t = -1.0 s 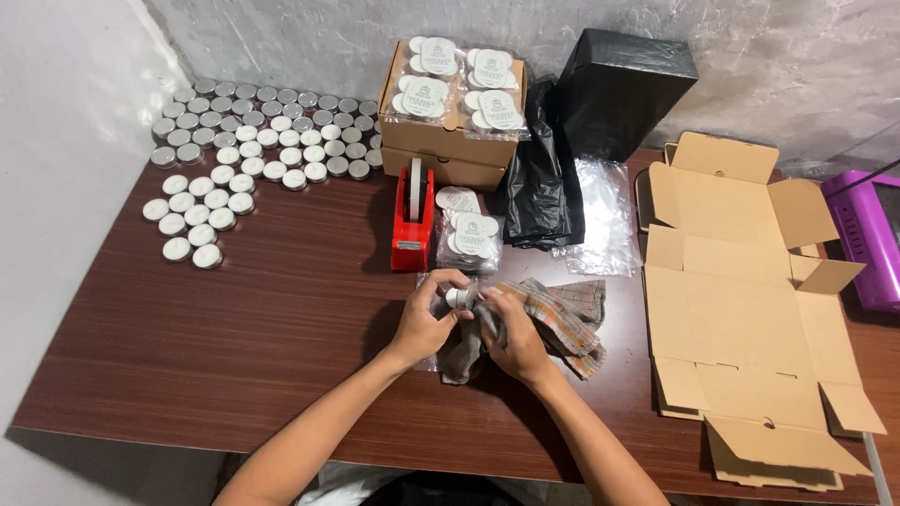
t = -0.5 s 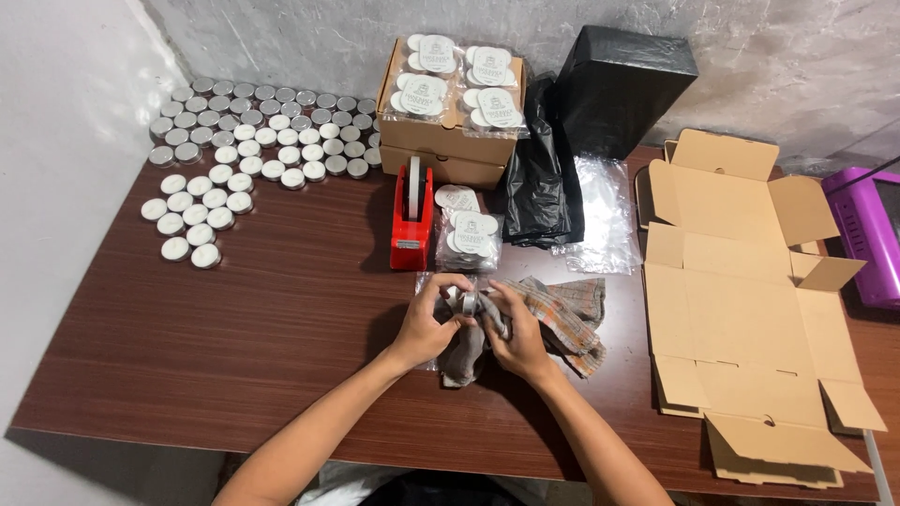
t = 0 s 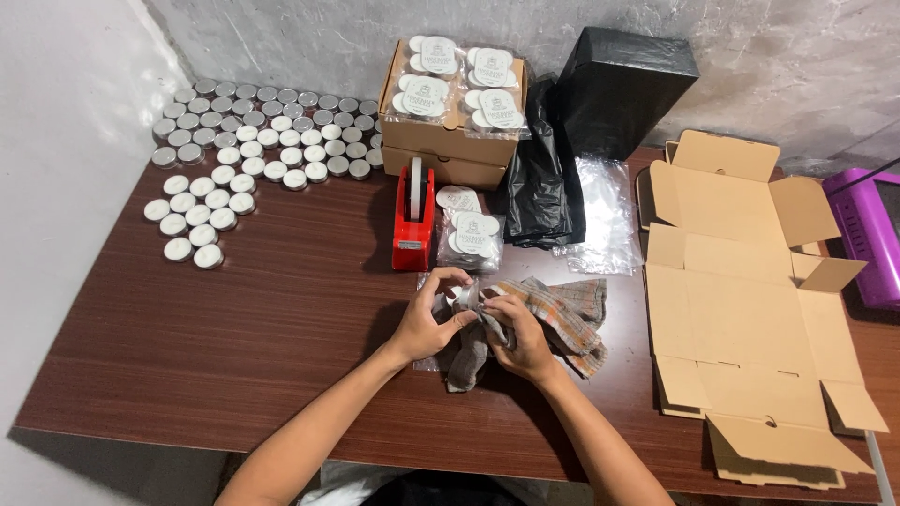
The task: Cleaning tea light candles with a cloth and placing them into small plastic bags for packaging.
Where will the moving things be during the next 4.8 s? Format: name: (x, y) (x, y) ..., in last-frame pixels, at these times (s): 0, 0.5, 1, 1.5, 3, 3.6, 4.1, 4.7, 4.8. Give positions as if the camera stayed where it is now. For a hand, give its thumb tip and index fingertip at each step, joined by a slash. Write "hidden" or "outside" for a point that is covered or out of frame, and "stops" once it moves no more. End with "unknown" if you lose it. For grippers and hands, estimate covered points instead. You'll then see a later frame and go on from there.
right hand: (485, 323)/(484, 299) (487, 302)/(484, 294) (492, 297)/(479, 287) (485, 308)/(473, 301) (485, 311)/(481, 300) (484, 311)/(481, 296) (479, 316)/(478, 302) (479, 314)/(477, 296) (484, 306)/(481, 285)

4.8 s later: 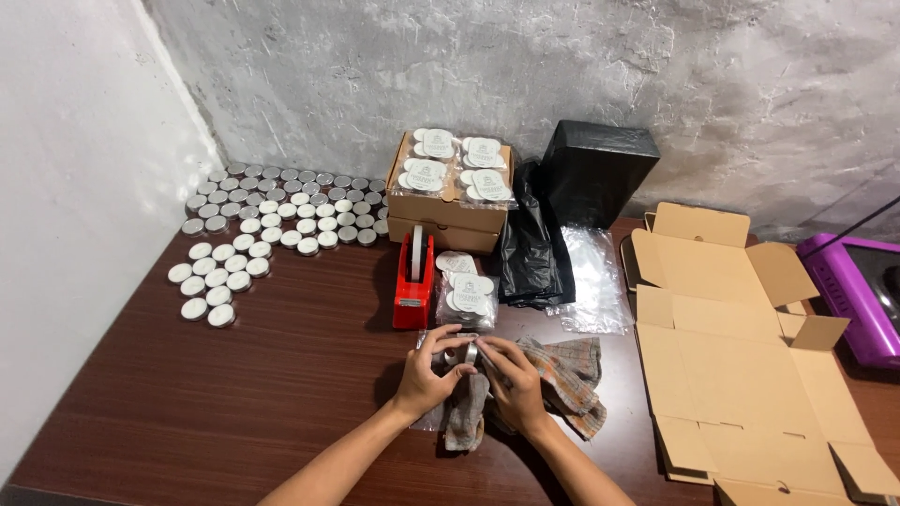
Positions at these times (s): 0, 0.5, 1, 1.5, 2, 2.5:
right hand: (482, 362)/(478, 340) (479, 368)/(472, 355) (476, 367)/(472, 345) (480, 372)/(475, 362) (485, 365)/(481, 348) (484, 372)/(478, 354)

